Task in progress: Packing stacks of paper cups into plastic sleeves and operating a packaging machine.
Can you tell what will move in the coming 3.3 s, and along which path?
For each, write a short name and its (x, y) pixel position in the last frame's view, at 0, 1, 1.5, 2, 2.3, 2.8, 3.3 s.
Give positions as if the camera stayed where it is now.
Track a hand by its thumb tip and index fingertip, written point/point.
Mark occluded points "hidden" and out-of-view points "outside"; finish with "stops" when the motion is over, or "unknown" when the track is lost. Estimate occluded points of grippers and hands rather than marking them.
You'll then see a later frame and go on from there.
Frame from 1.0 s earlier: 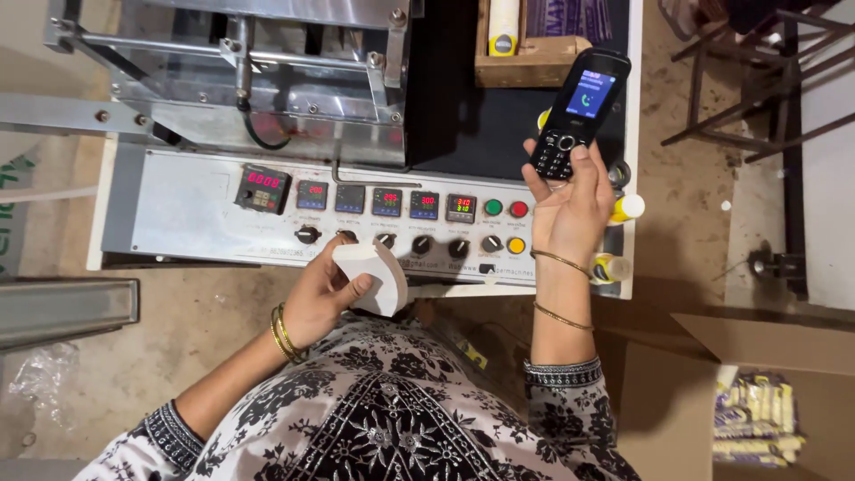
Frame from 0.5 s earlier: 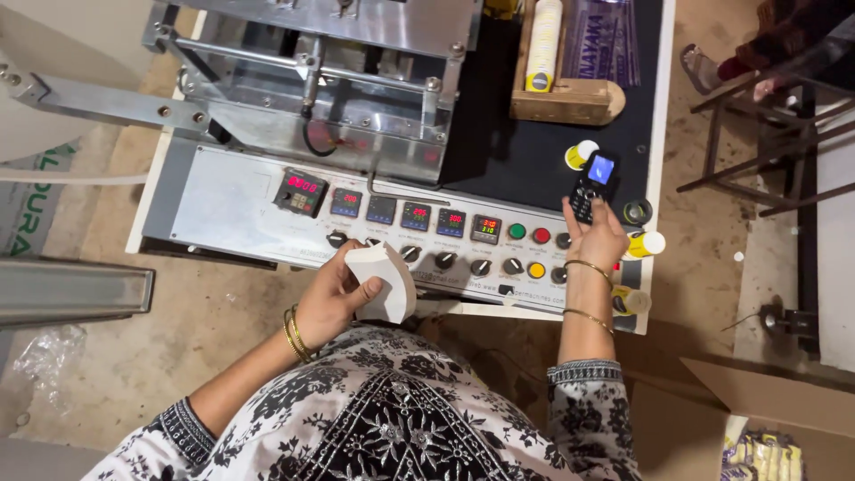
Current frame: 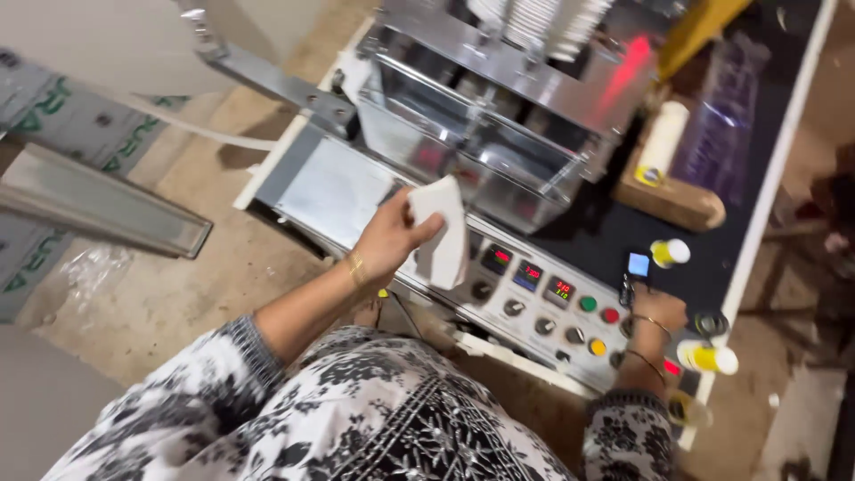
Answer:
black keypad mobile phone: (636, 279) (556, 150) stops
small stack of white paper cup blanks: (441, 230) (492, 43) outside hidden hidden hidden hidden
right hand: (637, 283)/(646, 291) outside outside (526, 11)/outside (745, 169)/(776, 127) (708, 340)/(699, 310) (756, 166)/(744, 154)

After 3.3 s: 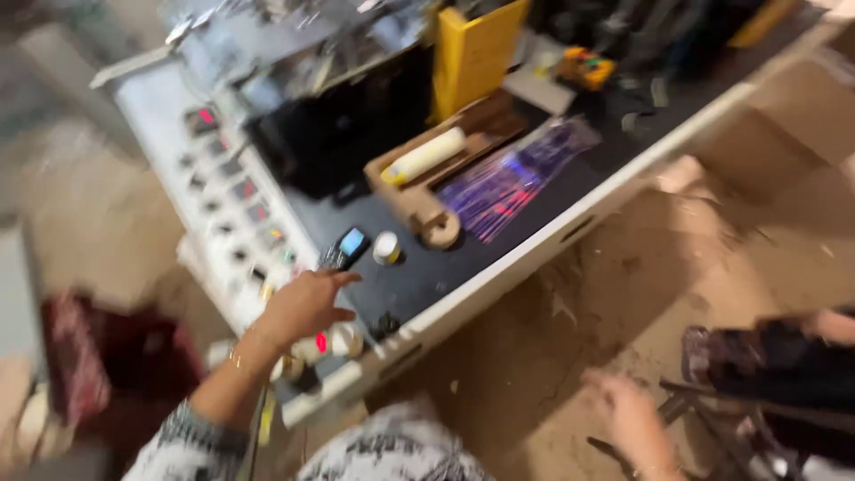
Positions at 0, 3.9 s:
left hand: (354, 307)/(360, 269) (594, 137)/(589, 128)

